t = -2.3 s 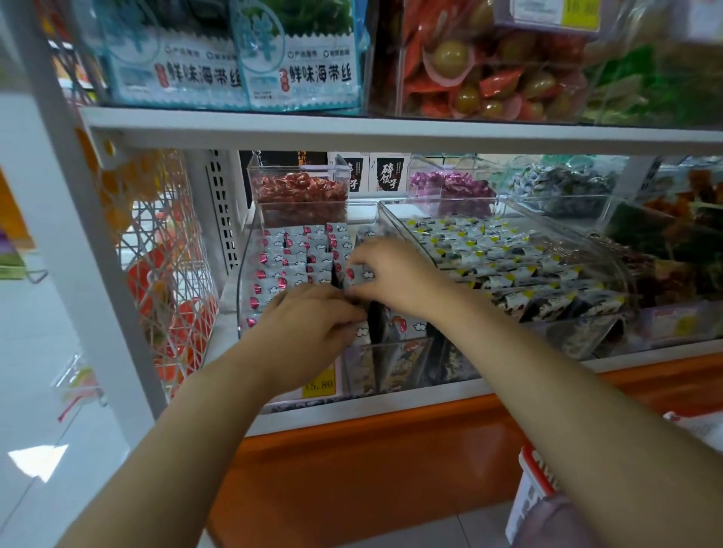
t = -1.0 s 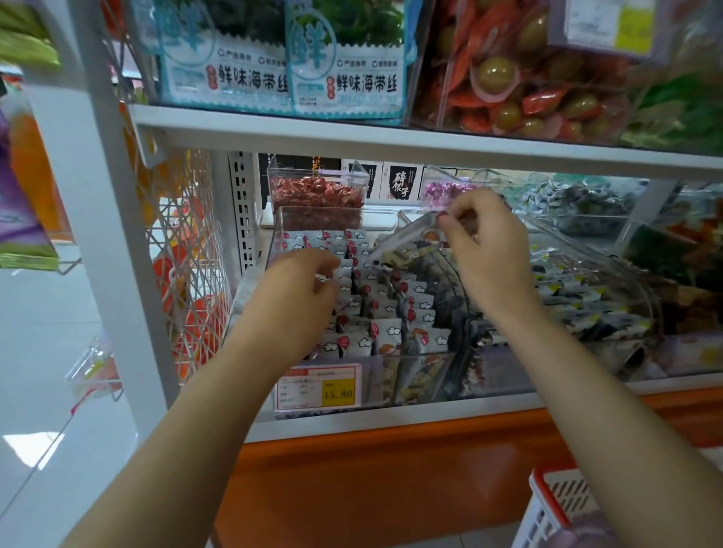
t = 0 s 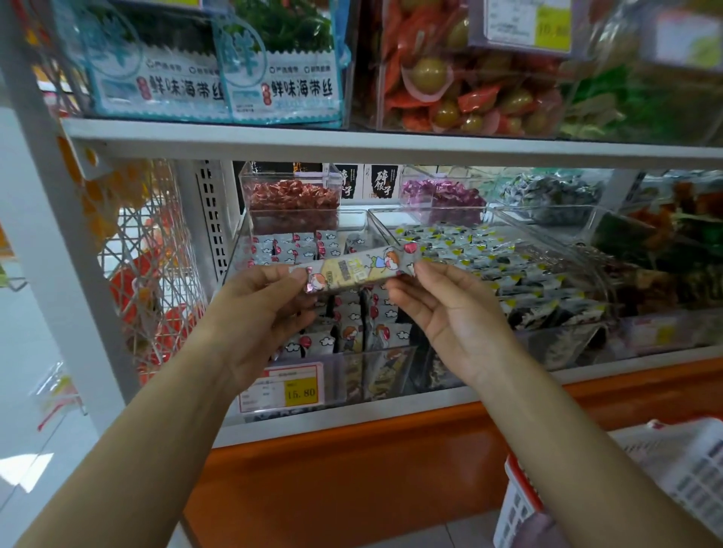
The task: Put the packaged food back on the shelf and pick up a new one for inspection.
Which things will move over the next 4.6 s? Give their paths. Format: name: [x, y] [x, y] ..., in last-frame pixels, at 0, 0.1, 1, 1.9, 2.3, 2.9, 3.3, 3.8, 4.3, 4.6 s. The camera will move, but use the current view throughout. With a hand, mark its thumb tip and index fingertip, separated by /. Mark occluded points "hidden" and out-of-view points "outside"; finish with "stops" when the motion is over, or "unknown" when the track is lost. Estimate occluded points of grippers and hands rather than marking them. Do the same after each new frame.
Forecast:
cartoon-printed snack bar packet: [357, 268] [362, 266] [363, 271] [374, 301] [359, 306] [406, 255] [416, 258] [346, 270] [327, 285] hidden
left hand: [305, 273]/[304, 281] [313, 271]/[311, 279] [328, 285]/[333, 270] [343, 280]/[345, 284] [324, 271]/[321, 295] [331, 257]/[328, 236] [355, 305]/[353, 279] [346, 320]/[351, 302] [289, 295]/[307, 274] [286, 289]/[305, 270]
right hand: [411, 267]/[406, 269] [418, 265]/[409, 267] [416, 257]/[412, 254] [404, 269]/[399, 287] [392, 278]/[385, 291] [432, 250]/[428, 242] [436, 249]/[436, 252] [331, 276]/[335, 252] [339, 279]/[329, 288] [356, 244]/[332, 251]

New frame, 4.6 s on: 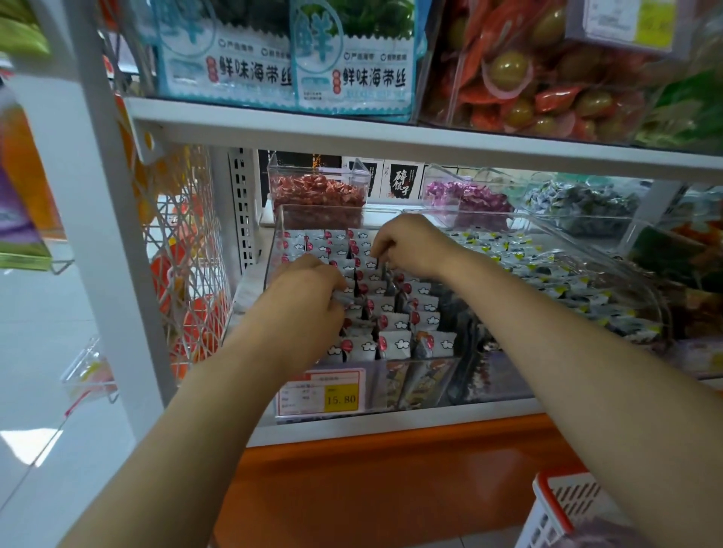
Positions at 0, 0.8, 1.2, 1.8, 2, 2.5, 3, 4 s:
cartoon-printed snack bar packet: [371, 253] [433, 242] [405, 273] [427, 265] [438, 281] [431, 289] [426, 313] [474, 258]
left hand: [329, 289]/[346, 270] [343, 264]/[345, 238] [354, 256]/[367, 277] [376, 266]/[385, 266] [380, 283]/[400, 275] [389, 277]/[395, 253] [401, 285]/[382, 298] [394, 299]/[382, 292]
right hand: [395, 245]/[369, 250] [474, 224]/[476, 229] [457, 281]/[451, 277] [479, 275]/[475, 270] [495, 256]/[481, 262] [457, 278]/[454, 272] [449, 281]/[448, 294] [494, 253]/[492, 250]

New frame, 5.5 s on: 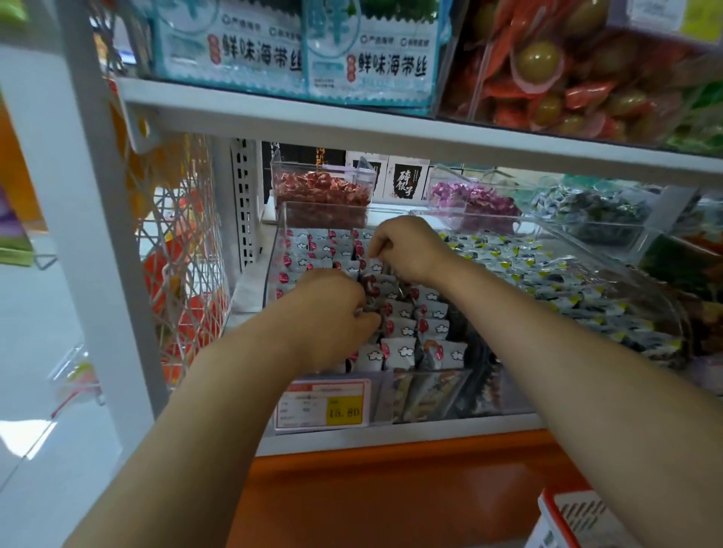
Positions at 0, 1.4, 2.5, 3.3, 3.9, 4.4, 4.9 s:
cartoon-printed snack bar packet: [369, 253] [429, 266] [431, 282] [445, 313] [435, 310] [440, 310] [488, 260]
left hand: [379, 303]/[349, 321] [370, 253]/[372, 266] [397, 281]/[403, 254] [424, 294]/[416, 297] [419, 297]/[414, 296] [405, 301]/[419, 286] [385, 243]/[382, 228]
right hand: [390, 246]/[367, 252] [471, 279]/[477, 271] [477, 278]/[482, 285] [471, 275]/[472, 288] [463, 280]/[461, 291] [472, 294]/[463, 303] [509, 249]/[511, 246]

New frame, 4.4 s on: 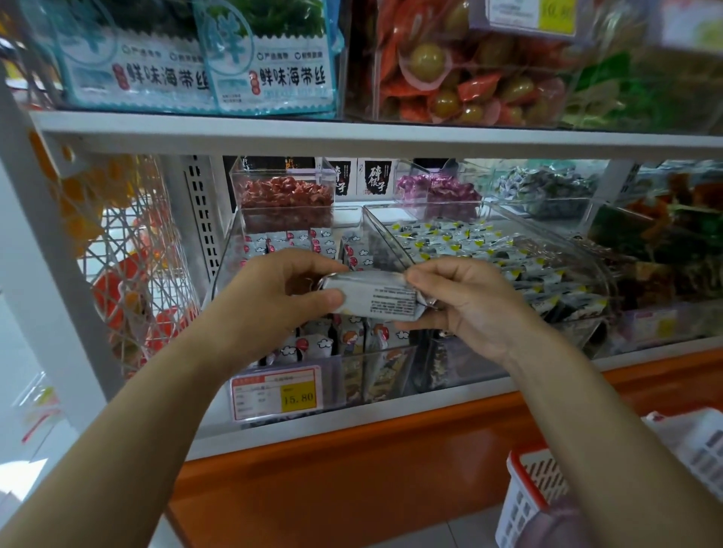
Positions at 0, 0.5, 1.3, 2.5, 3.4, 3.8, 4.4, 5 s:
cartoon-printed snack bar packet: [375, 295] [419, 244] [405, 245] hidden hidden hidden hidden hidden
cartoon-printed snack bar packet: hidden hidden hidden [323, 246] [339, 240] [339, 247] [348, 248] [353, 245]
left hand: [339, 290]/[352, 275] [322, 239]/[322, 226] [343, 289]/[334, 285] [317, 296]/[291, 303] [293, 265]/[297, 259] [281, 267]/[284, 249] [327, 235]/[333, 242] [333, 243]/[332, 257]
right hand: [404, 277]/[397, 286] [435, 233]/[438, 229] [411, 226]/[425, 224] [341, 238]/[323, 242] [354, 215]/[358, 217] [364, 230]/[364, 230] [368, 247]/[366, 244] [366, 243]/[370, 240]

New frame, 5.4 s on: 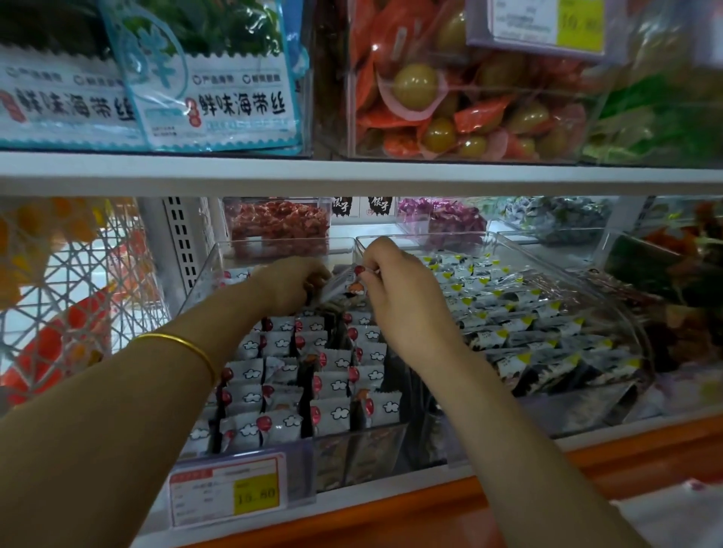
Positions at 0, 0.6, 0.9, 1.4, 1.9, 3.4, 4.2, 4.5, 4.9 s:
cartoon-printed snack bar packet: [341, 286] [345, 278] [351, 270] [355, 269] [366, 260] [373, 322] [381, 355] [374, 365] [362, 366]
left hand: [300, 291]/[327, 276] [307, 294]/[311, 278] [314, 298]/[310, 289] [317, 307]/[309, 264] [308, 283]/[311, 264] [302, 326]/[305, 321] [333, 350]/[342, 314] [336, 344]/[330, 351] [312, 331]/[308, 358]
right hand: [365, 270]/[362, 269] [374, 252]/[376, 260] [384, 244]/[386, 253] [388, 243]/[391, 252] [398, 238]/[401, 250] [441, 307]/[428, 319] [408, 319]/[401, 337] [404, 319]/[401, 352] [399, 327]/[384, 357]

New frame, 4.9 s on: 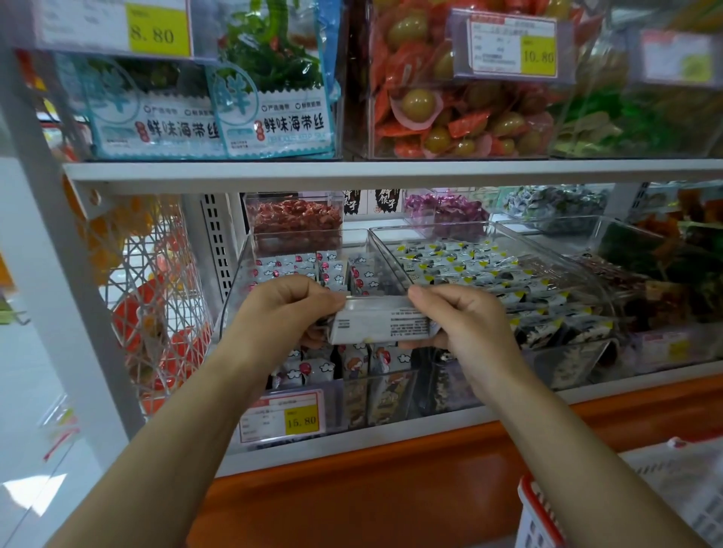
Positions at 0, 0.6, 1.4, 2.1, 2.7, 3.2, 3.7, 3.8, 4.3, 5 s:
cartoon-printed snack bar packet: [381, 320] [376, 287] [382, 240] hidden hidden hidden hidden hidden hidden hidden
cartoon-printed snack bar packet: hidden hidden hidden hidden [333, 250] [360, 291] [363, 288] [363, 286] [386, 301] [391, 322]
left hand: [342, 293]/[339, 315] [355, 286]/[352, 306] [342, 289]/[326, 297] [345, 296]/[337, 286] [320, 279]/[317, 281] [314, 292]/[324, 300] [308, 279]/[307, 288] [310, 283]/[312, 288] [340, 299]/[347, 293] [359, 302]/[372, 299]
right hand: [409, 290]/[398, 313] [394, 292]/[399, 251] [380, 236]/[393, 219] [339, 248]/[327, 250] [350, 219]/[347, 222] [409, 278]/[402, 282] [415, 290]/[409, 292] [418, 291]/[413, 287] [430, 291]/[429, 290] [413, 283]/[406, 311]

